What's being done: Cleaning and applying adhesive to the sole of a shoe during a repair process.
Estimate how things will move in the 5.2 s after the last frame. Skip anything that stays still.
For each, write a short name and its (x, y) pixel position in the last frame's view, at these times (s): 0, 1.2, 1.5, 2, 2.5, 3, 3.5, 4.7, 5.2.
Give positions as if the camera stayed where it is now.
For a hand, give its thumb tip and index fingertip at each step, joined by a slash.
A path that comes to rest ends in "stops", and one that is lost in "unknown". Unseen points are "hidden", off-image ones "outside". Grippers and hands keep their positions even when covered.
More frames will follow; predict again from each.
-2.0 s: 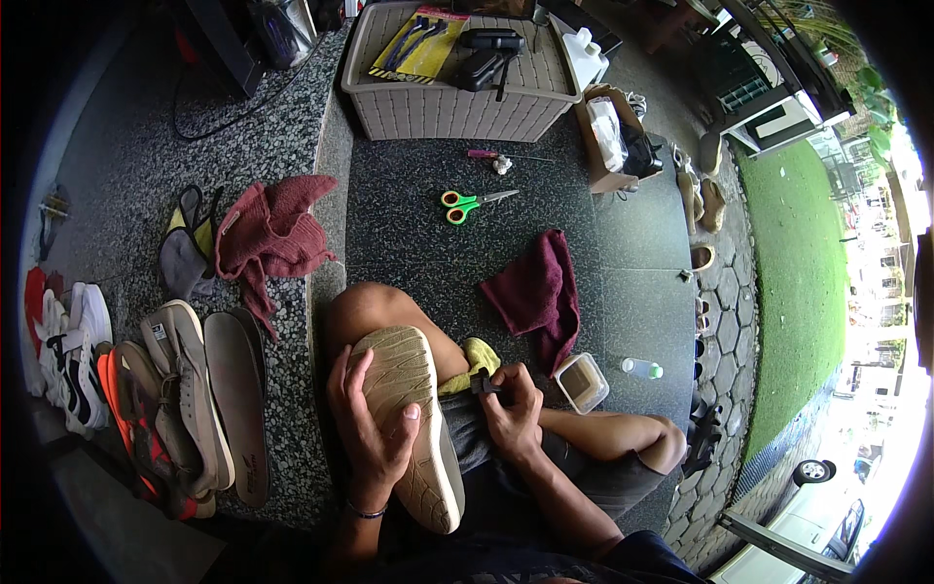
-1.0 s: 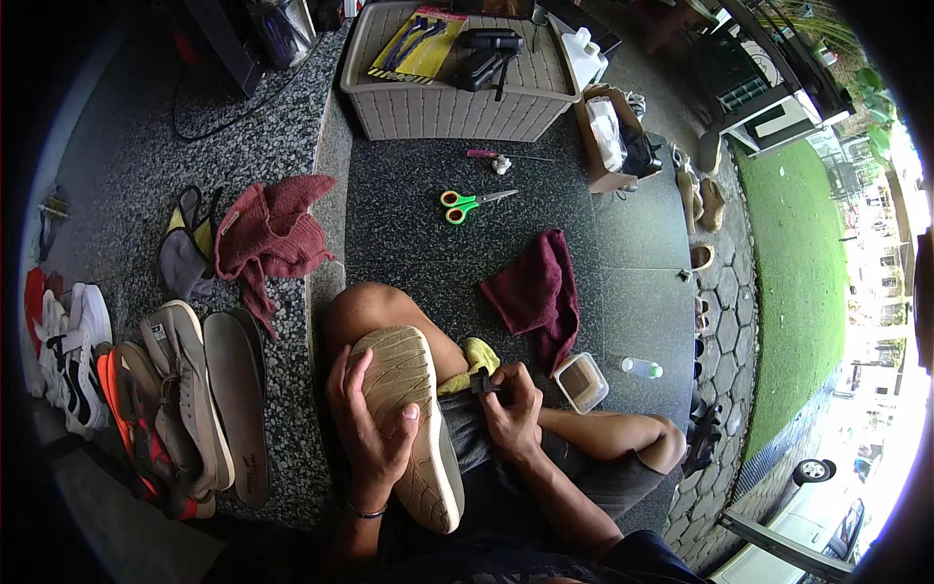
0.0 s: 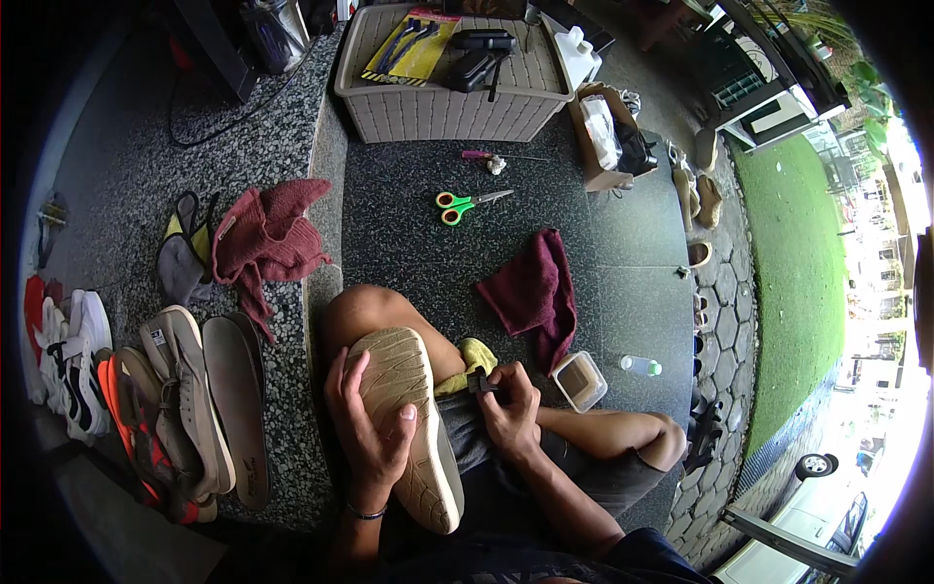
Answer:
shoe with beige sole: (410, 426) (410, 426) (409, 426) (410, 426) (410, 425) (408, 429) (406, 422) (407, 444) (413, 445)
small black brush: (483, 384) (482, 383) (482, 383) (483, 383) (482, 384) (481, 386) (506, 367) (601, 377) (596, 381)
left hand: (414, 406)/(359, 353) (416, 407)/(359, 352) (415, 406)/(358, 352) (414, 406)/(359, 353) (413, 406)/(356, 352) (411, 406)/(359, 355) (390, 399)/(359, 351) (353, 439)/(382, 358) (356, 425)/(390, 355)
right hand: (480, 383)/(492, 383) (479, 384)/(493, 384) (479, 383)/(492, 383) (480, 383)/(492, 382) (480, 383)/(491, 382) (479, 386)/(492, 385) (494, 373)/(505, 373) (618, 385)/(613, 374) (620, 385)/(618, 380)

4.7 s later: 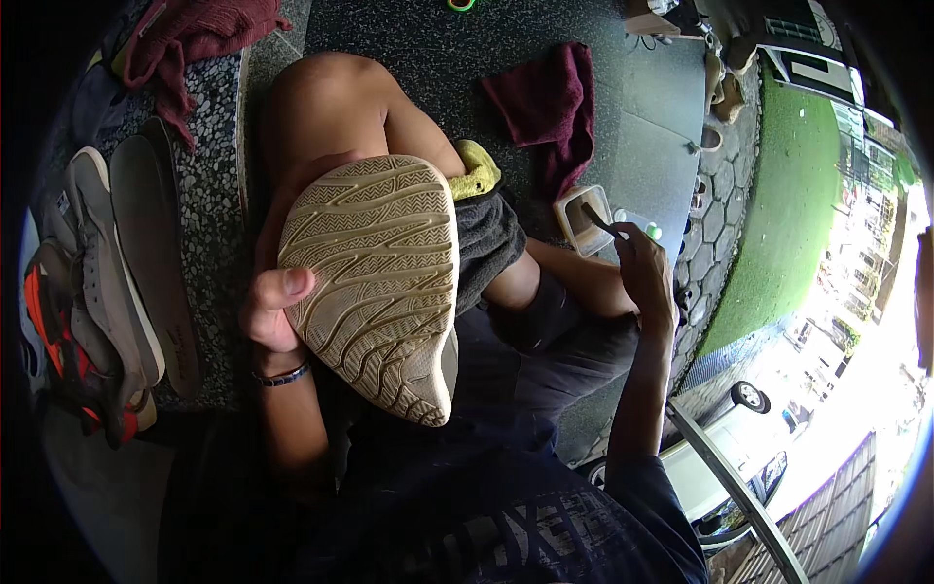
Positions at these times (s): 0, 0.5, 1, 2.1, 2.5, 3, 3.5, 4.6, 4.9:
shoe with beige sole: (379, 280) (390, 281) (394, 289) stops
small black brush: (604, 225) (599, 228) (613, 245) (613, 241) (607, 246) (609, 241) (608, 240) (606, 238) (611, 227)
left hand: (299, 276)/(349, 153) (304, 252)/(362, 147) (312, 202)/(382, 137) (331, 204)/(392, 139) (328, 208)/(390, 142) (327, 202)/(389, 138) (323, 201)/(385, 137) (324, 206)/(386, 142) (364, 255)/(382, 141)
right hand: (622, 239)/(617, 225) (626, 240)/(623, 233) (633, 257)/(631, 251) (632, 252)/(632, 248) (629, 255)/(628, 251) (628, 252)/(629, 247) (629, 251)/(630, 250) (625, 247)/(626, 248) (624, 245)/(624, 244)

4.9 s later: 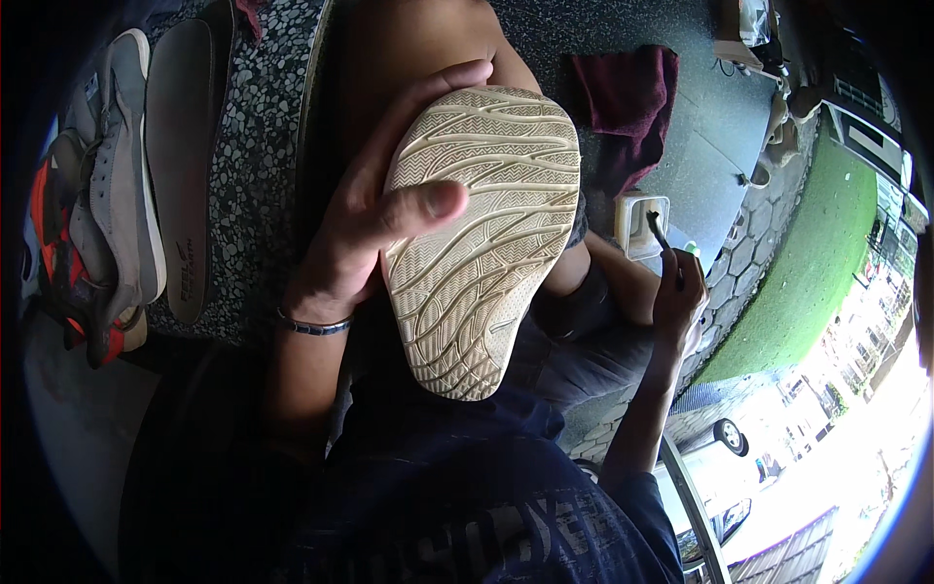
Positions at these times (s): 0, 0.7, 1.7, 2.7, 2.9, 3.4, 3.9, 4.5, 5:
shoe with beige sole: (474, 237) (490, 258) (497, 258) (498, 261) (497, 259) (478, 254) (494, 248) (479, 248) (475, 253)
small black brush: (660, 234) (519, 284) (593, 247) (651, 56) (620, 44) (490, 227) (719, 251) (429, 341) (670, 182)
dark maroon cloth: (626, 105) (626, 105) (626, 105) (626, 105) (629, 100) (548, 219) (638, 252) (507, 292) (582, 239)
left hand: (457, 190)/(486, 79) (505, 185)/(513, 123) (521, 193)/(529, 127) (519, 188)/(531, 125) (519, 185)/(526, 123) (491, 168)/(497, 103) (485, 142)/(491, 92) (472, 155)/(499, 106) (469, 136)/(497, 87)
right hand: (668, 255)/(668, 253) (568, 225)/(597, 267) (626, 196)/(636, 227) (615, 66)/(663, 76) (590, 64)/(638, 65) (488, 274)/(520, 262) (650, 310)/(652, 240) (473, 377)/(481, 348) (579, 237)/(602, 185)

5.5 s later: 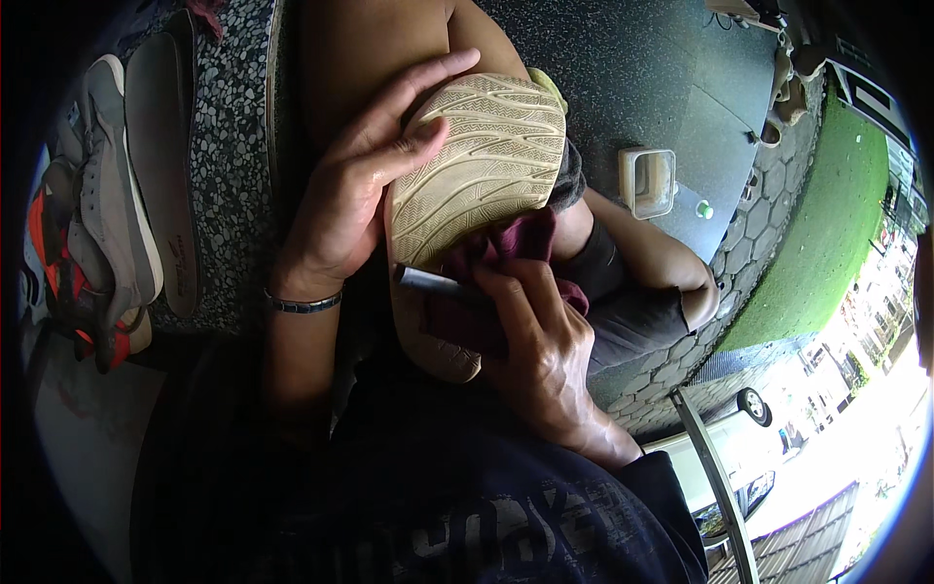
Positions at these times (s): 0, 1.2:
dark maroon cloth: (508, 270) (608, 294)
left hand: (447, 113)/(473, 59) (435, 95)/(456, 43)
right hand: (483, 314)/(487, 268) (637, 379)/(632, 292)

